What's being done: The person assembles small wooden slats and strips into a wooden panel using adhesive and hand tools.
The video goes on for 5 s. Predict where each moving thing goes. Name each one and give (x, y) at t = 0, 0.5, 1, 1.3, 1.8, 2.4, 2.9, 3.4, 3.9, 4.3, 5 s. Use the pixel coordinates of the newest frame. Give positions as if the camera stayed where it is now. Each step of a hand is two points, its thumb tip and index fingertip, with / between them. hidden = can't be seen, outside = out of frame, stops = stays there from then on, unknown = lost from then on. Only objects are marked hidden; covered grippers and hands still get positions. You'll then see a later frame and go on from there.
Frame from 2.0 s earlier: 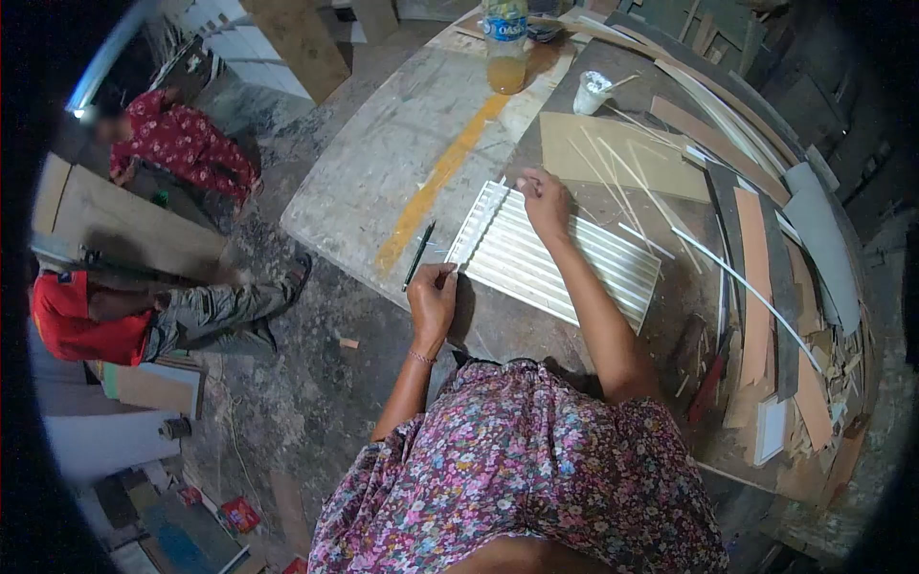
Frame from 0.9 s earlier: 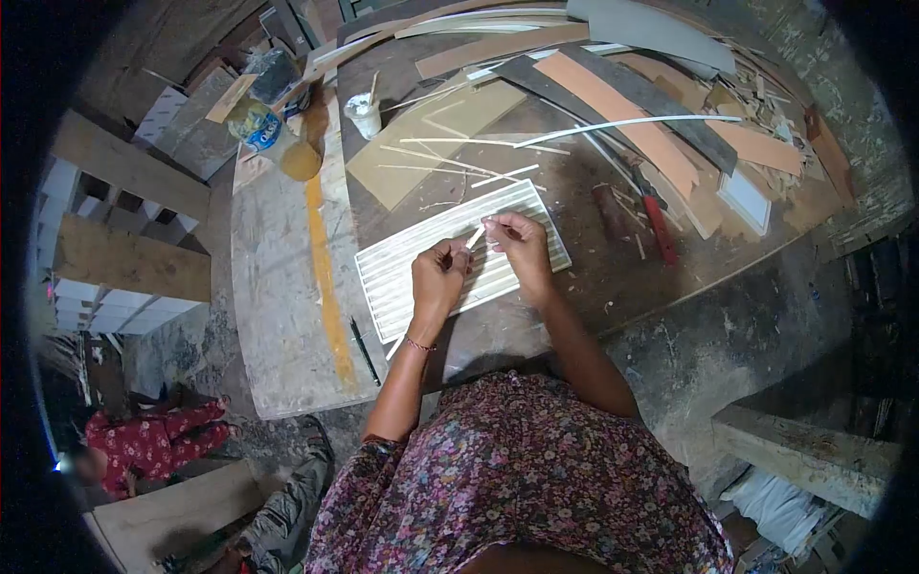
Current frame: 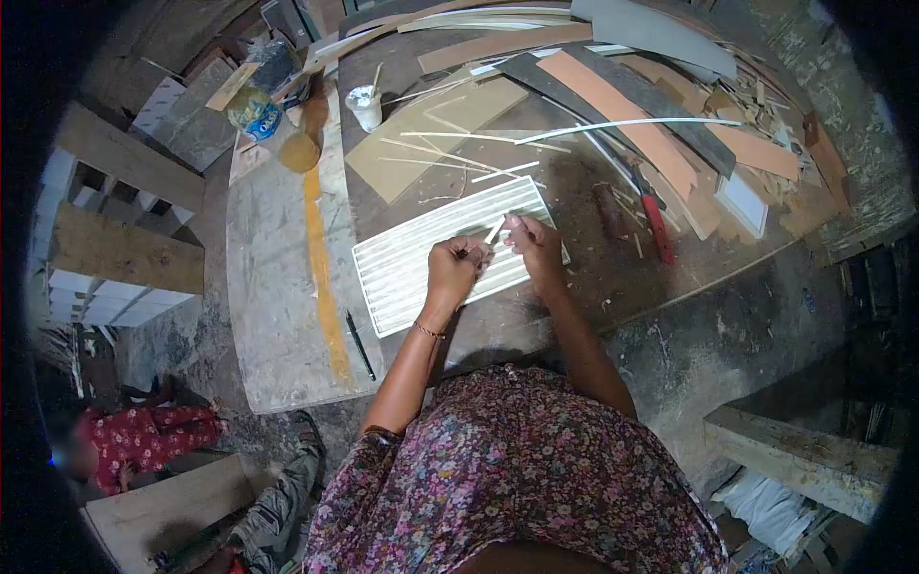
thin white wooden strip: (492, 235) (456, 231) (452, 222) (444, 237) (438, 230) (384, 307) (374, 302) (370, 299) stops
left hand: (481, 248)/(488, 253) (436, 176)/(439, 176) (411, 189)/(413, 194) (386, 219)/(388, 224) (389, 252)/(406, 265) (386, 321)/(375, 312) (378, 329)/(373, 320) (375, 325)/(370, 317) stops
right hand: (510, 222)/(505, 227) (463, 276)/(461, 266) (522, 278)/(518, 264) (512, 270)/(507, 244) (484, 212)/(475, 207) (378, 273)/(380, 268) (368, 279)/(370, 271) (363, 282)/(368, 274) (363, 271)/(365, 260) (368, 257)/(366, 246) (374, 253)/(360, 243)

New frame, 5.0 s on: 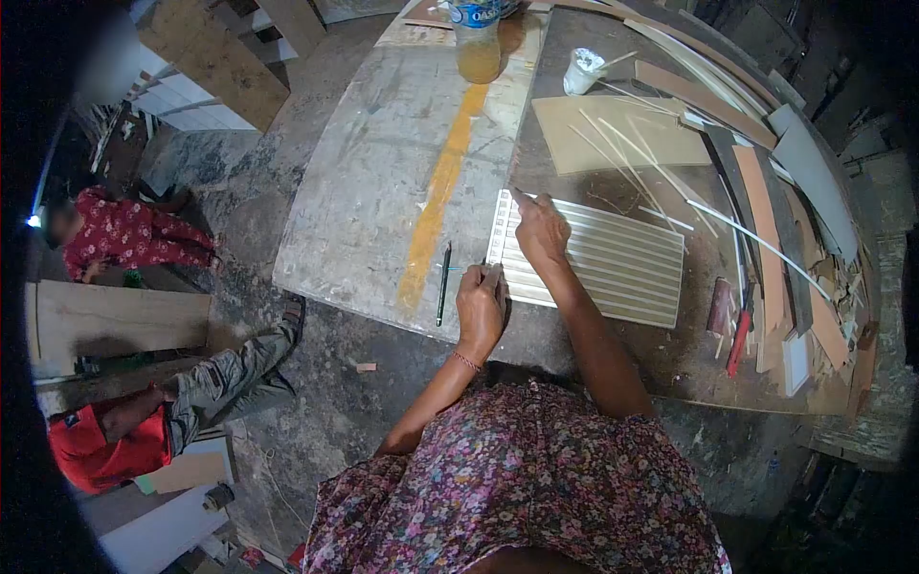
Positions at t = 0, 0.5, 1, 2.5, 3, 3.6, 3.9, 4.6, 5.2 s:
thin white wooden strip: (504, 250) (503, 251) (498, 259) (497, 272) (509, 277) (652, 338) (694, 360) (706, 367) (708, 367)
red utility knife: (738, 336) (738, 336) (738, 336) (738, 336) (738, 336) (738, 336) (745, 323) (740, 369) (669, 393)
left hand: (498, 279)/(500, 267) (493, 287)/(498, 269) (490, 293)/(486, 280) (486, 298)/(484, 304) (495, 309)/(492, 310) (609, 361)/(607, 359) (660, 372)/(662, 364) (679, 369)/(683, 361) (674, 371)/(675, 364)
right hand: (527, 211)/(517, 193) (518, 201)/(518, 192) (514, 198)/(515, 191) (517, 194)/(514, 190) (538, 194)/(537, 190) (717, 318)/(727, 317) (736, 343)/(749, 335) (735, 389)/(744, 379) (670, 417)/(680, 408)

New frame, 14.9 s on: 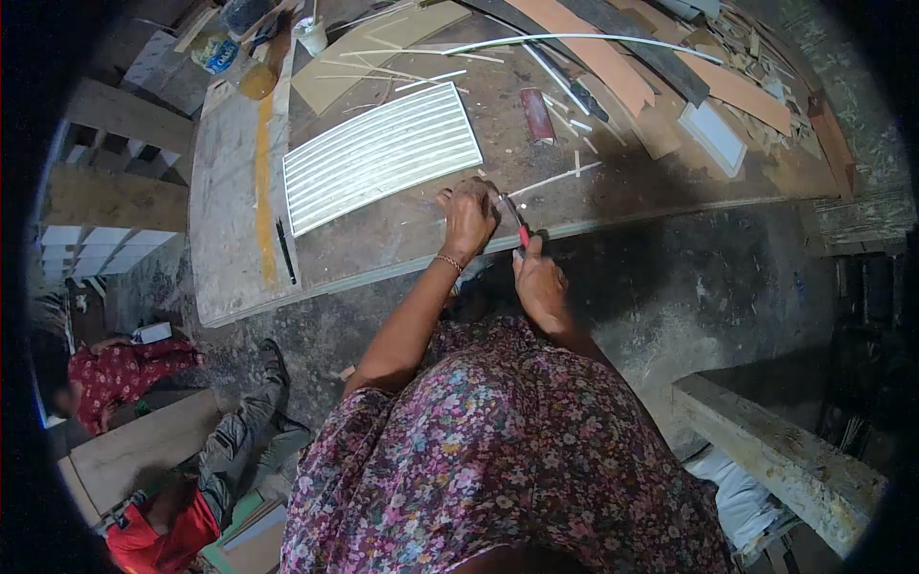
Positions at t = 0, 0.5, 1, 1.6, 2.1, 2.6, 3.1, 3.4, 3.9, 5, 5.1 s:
thin white wooden strip: (546, 182) (546, 183) (556, 187) (575, 175) (556, 159) (528, 154) (511, 160) (503, 165) (474, 166) (420, 113) (410, 110)
red utility knife: (523, 232) (527, 243) (602, 141) (620, 152) (621, 159) (602, 137) (584, 136) (575, 135) hidden (588, 156) (588, 156)
maroon sanding block: (537, 115) (537, 115) (537, 115) (537, 115) (537, 115) (537, 115) (537, 115) (537, 115) (537, 115) (517, 103) (502, 104)
short wooden strip offcut: hidden hidden (511, 183) hidden hidden hidden hidden hidden hidden (450, 179) (450, 179)
left hand: (487, 209)/(489, 197) (491, 202)/(494, 192) (521, 207)/(519, 195) (556, 193)/(553, 177) (522, 172)/(525, 169) (497, 162)/(499, 155) (484, 175)/(486, 167) (475, 186)/(476, 177) (459, 192)/(458, 180) (418, 115)/(425, 113) (407, 113)/(414, 113)
right hand: (516, 255)/(534, 249) (524, 267)/(541, 262) (596, 158)/(612, 152) (603, 159)/(611, 167) (603, 154)/(607, 144) (566, 146)/(578, 126) (551, 144)/(559, 130) (573, 135)/(584, 128) (552, 124)/(559, 129) (518, 116)/(533, 115) (508, 117)/(525, 109)

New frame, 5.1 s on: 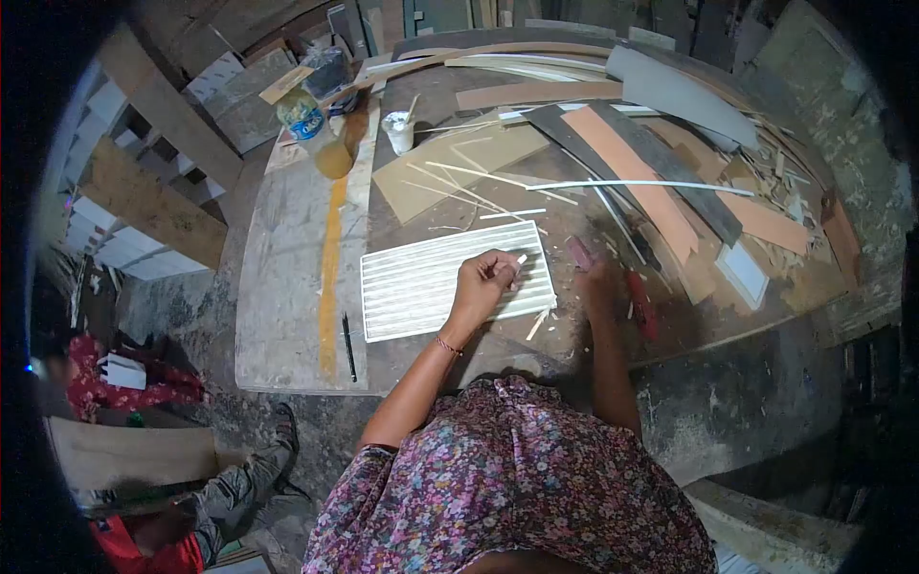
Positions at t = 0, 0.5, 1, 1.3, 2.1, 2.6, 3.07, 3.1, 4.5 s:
thin white wooden strip: (517, 263) (495, 242) (490, 232) (494, 235) (514, 260) (498, 244) (513, 258) (512, 257) (491, 243)
maroon sanding block: (580, 254) (503, 223) (507, 227) (507, 227) (512, 227) (514, 239) (513, 229) (512, 228) (507, 239)
left hand: (515, 266)/(519, 265) (491, 245)/(493, 248) (485, 236)/(491, 238) (490, 239)/(495, 242) (508, 264)/(516, 263) (494, 247)/(500, 251) (505, 260)/(511, 262) (505, 260)/(511, 262) (490, 249)/(496, 253)
right hand: (583, 266)/(598, 260) (513, 225)/(508, 212) (516, 232)/(513, 217) (516, 232)/(517, 216) (522, 238)/(521, 219) (524, 244)/(522, 229) (521, 236)/(520, 221) (521, 235)/(520, 220) (515, 244)/(516, 234)

